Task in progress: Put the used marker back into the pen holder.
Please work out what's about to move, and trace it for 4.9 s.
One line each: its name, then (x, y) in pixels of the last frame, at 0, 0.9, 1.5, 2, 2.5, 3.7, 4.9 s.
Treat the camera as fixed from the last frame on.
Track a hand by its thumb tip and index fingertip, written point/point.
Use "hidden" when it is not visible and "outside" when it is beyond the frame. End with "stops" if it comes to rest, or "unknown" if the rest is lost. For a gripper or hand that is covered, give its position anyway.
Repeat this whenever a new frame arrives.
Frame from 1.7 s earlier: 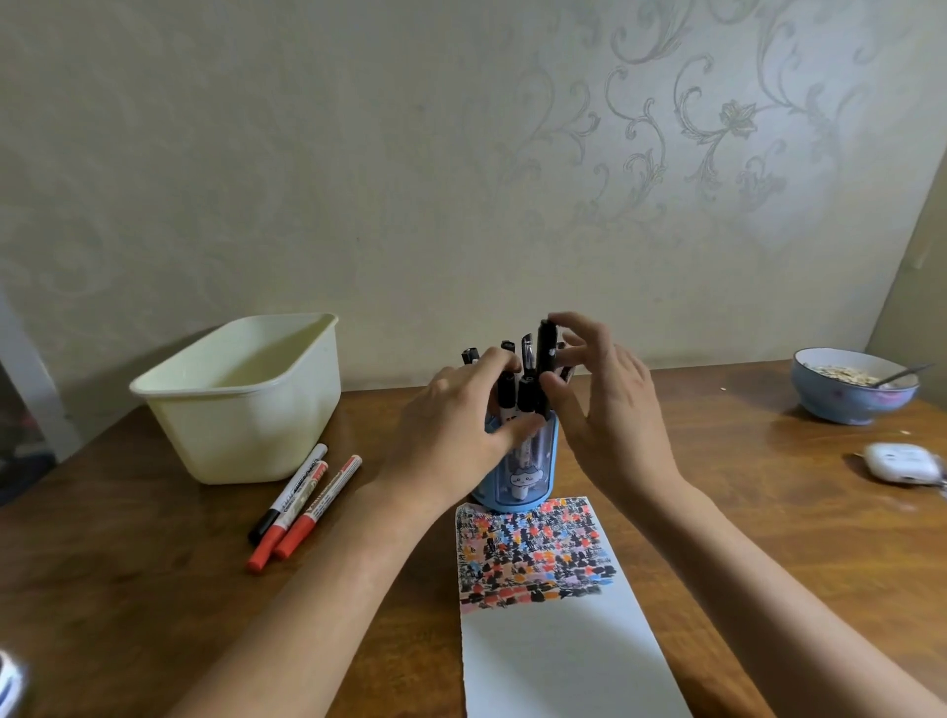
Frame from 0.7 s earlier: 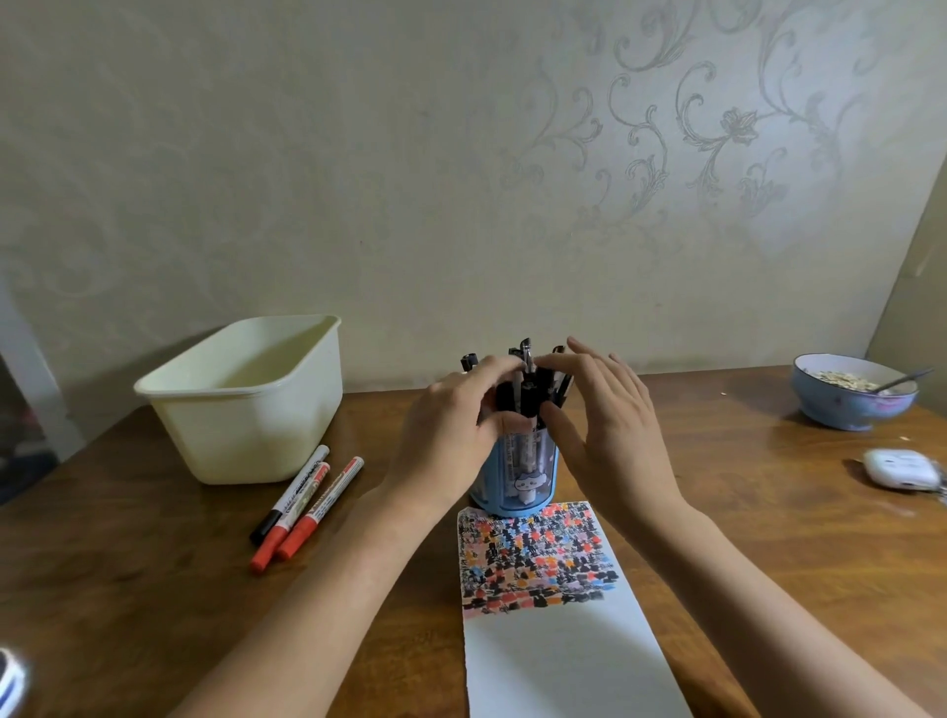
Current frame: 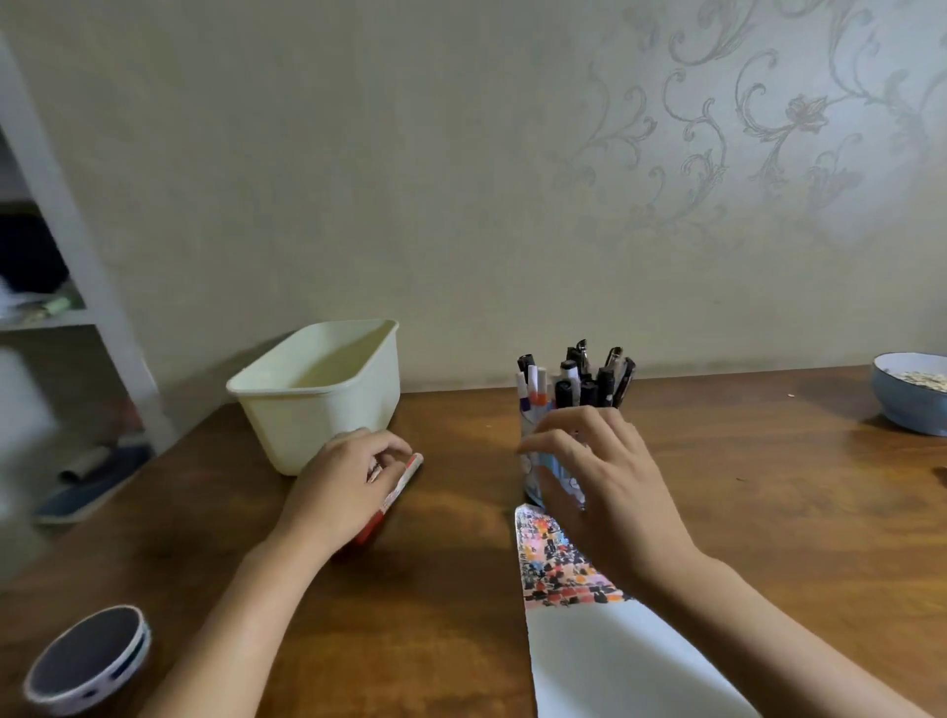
red-capped white marker: (389, 499) (448, 480) (527, 439) (608, 390) (624, 389) (631, 371) (556, 432)
blue pen holder with pens: (556, 462) (556, 462) (556, 462) (576, 456) (573, 459) (572, 461) (558, 465)
left hand: (404, 458)/(417, 450) (443, 478)/(444, 473) (467, 422)/(488, 406) (527, 429)/(545, 421) (512, 431)/(528, 399) (517, 437)/(546, 426) (391, 478)/(412, 468)
right hand: (540, 467)/(526, 450) (510, 510)/(490, 481) (531, 467)/(529, 448) (583, 415)/(617, 326) (601, 400)/(654, 310) (621, 372)/(677, 324) (587, 425)/(566, 400)

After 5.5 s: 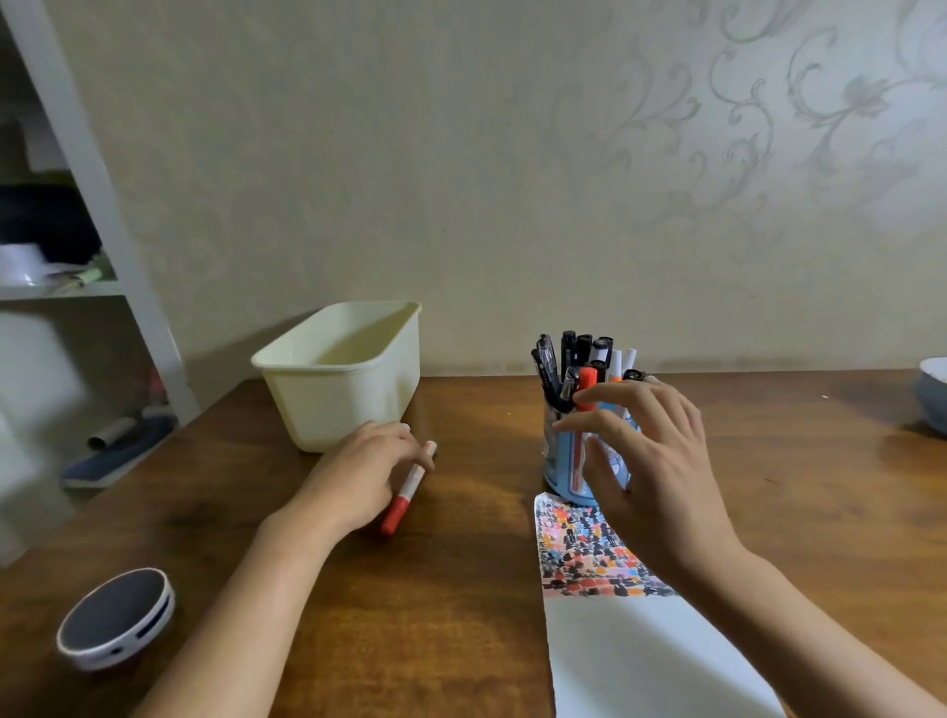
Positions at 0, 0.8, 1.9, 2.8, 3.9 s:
red-capped white marker: (408, 489) (550, 436) (654, 381) (607, 397) (607, 397)
black-capped white marker: (400, 456) (400, 456) (400, 456) hidden (432, 477)
blue pen holder with pens: (580, 456) (580, 456) (607, 453) (598, 444) (598, 444)
left hand: (387, 468)/(437, 465) (521, 468)/(538, 444) (574, 472)/(580, 404) (426, 438)/(444, 420) (430, 477)/(455, 485)
right hand: (592, 446)/(568, 426) (566, 433)/(550, 407) (644, 357)/(656, 319) (643, 405)/(613, 354) (557, 469)/(524, 464)

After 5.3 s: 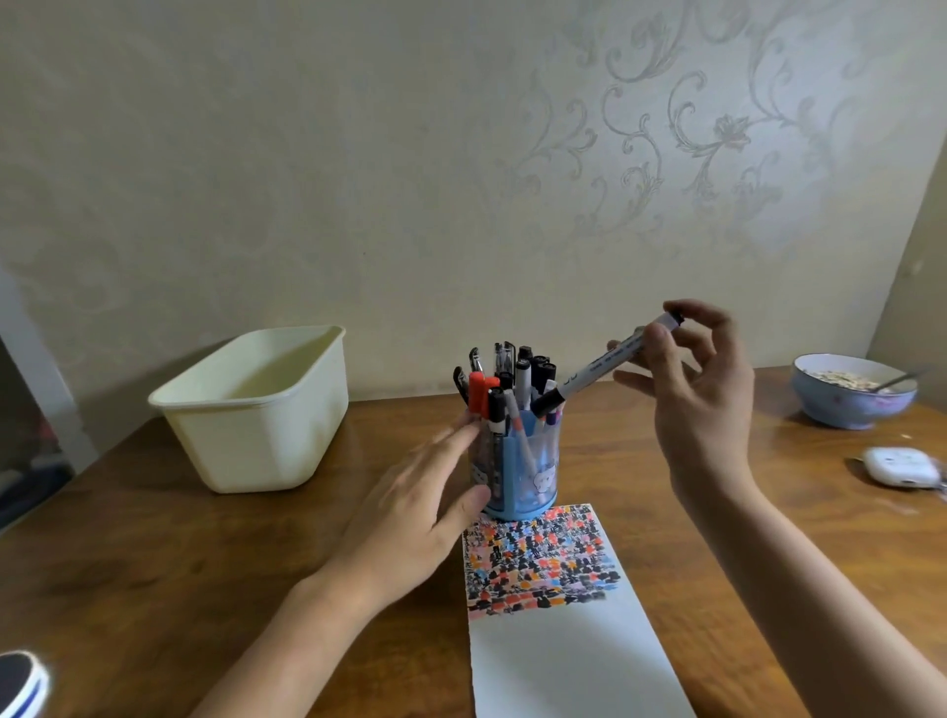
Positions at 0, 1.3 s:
black-capped white marker: (607, 363) (568, 376)
left hand: (491, 489)/(485, 413) (506, 450)/(513, 411)
right hand: (655, 327)/(669, 306) (582, 339)/(598, 320)

